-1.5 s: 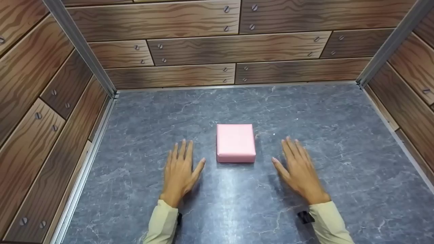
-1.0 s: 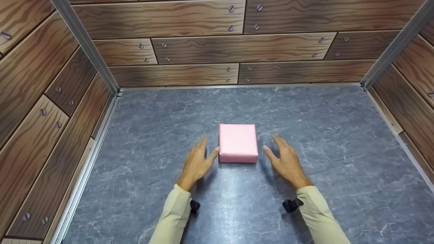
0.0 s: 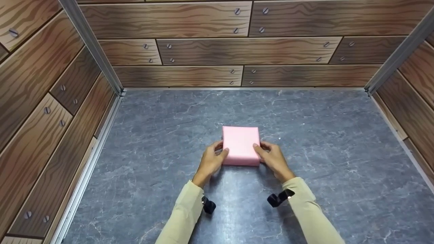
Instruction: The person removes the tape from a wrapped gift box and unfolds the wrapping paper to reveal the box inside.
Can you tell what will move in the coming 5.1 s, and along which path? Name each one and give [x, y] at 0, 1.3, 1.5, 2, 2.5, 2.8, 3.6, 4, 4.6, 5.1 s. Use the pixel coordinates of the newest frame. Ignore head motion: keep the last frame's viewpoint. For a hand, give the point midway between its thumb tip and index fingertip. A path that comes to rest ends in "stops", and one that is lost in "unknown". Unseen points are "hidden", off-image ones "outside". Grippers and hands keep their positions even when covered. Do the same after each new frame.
left hand: [232, 147] [235, 145] [234, 144] [231, 140] [232, 143] [232, 142] [237, 153] [237, 155] [236, 153] [250, 151]
right hand: [262, 146] [268, 142] [270, 141] [274, 139] [273, 140] [272, 140] [266, 153] [266, 155] [267, 153] [269, 146]

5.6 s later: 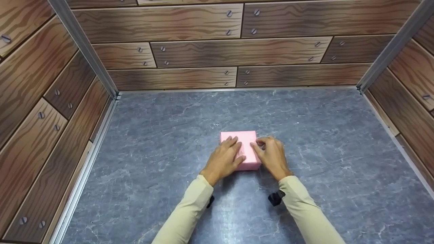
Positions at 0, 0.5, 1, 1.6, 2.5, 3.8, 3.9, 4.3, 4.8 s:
right hand: [258, 146] [259, 145] [261, 144] [263, 144] [267, 145] [272, 145] [272, 145] [273, 146] [261, 158]

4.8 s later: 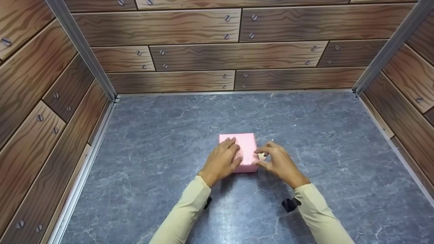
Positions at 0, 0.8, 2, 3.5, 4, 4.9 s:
right hand: [260, 160] [258, 163] [259, 158] [257, 154] stops

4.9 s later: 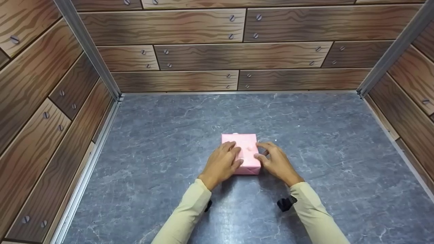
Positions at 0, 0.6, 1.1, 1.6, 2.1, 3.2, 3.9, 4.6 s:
right hand: [261, 152] [255, 150] [253, 151] [257, 150] [262, 149] [272, 149] [273, 151] [274, 153]

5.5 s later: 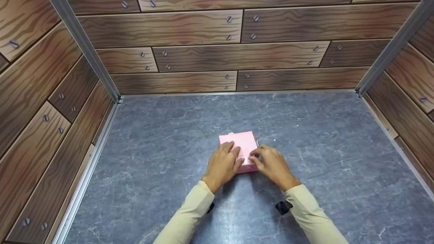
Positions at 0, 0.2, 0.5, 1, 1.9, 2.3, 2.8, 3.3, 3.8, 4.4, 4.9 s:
right hand: [256, 159] [253, 164] [253, 164] [256, 162] [255, 159] [254, 158] [257, 156] [258, 155] [258, 154] [253, 151] [252, 150]

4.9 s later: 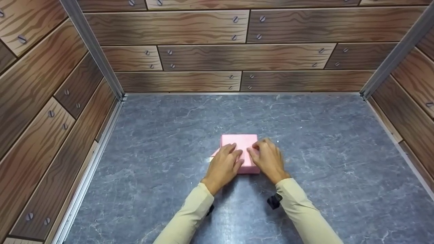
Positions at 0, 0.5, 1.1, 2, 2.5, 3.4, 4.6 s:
right hand: [256, 151] [259, 150] [265, 150] [273, 150] [277, 150] [273, 159] [267, 168]

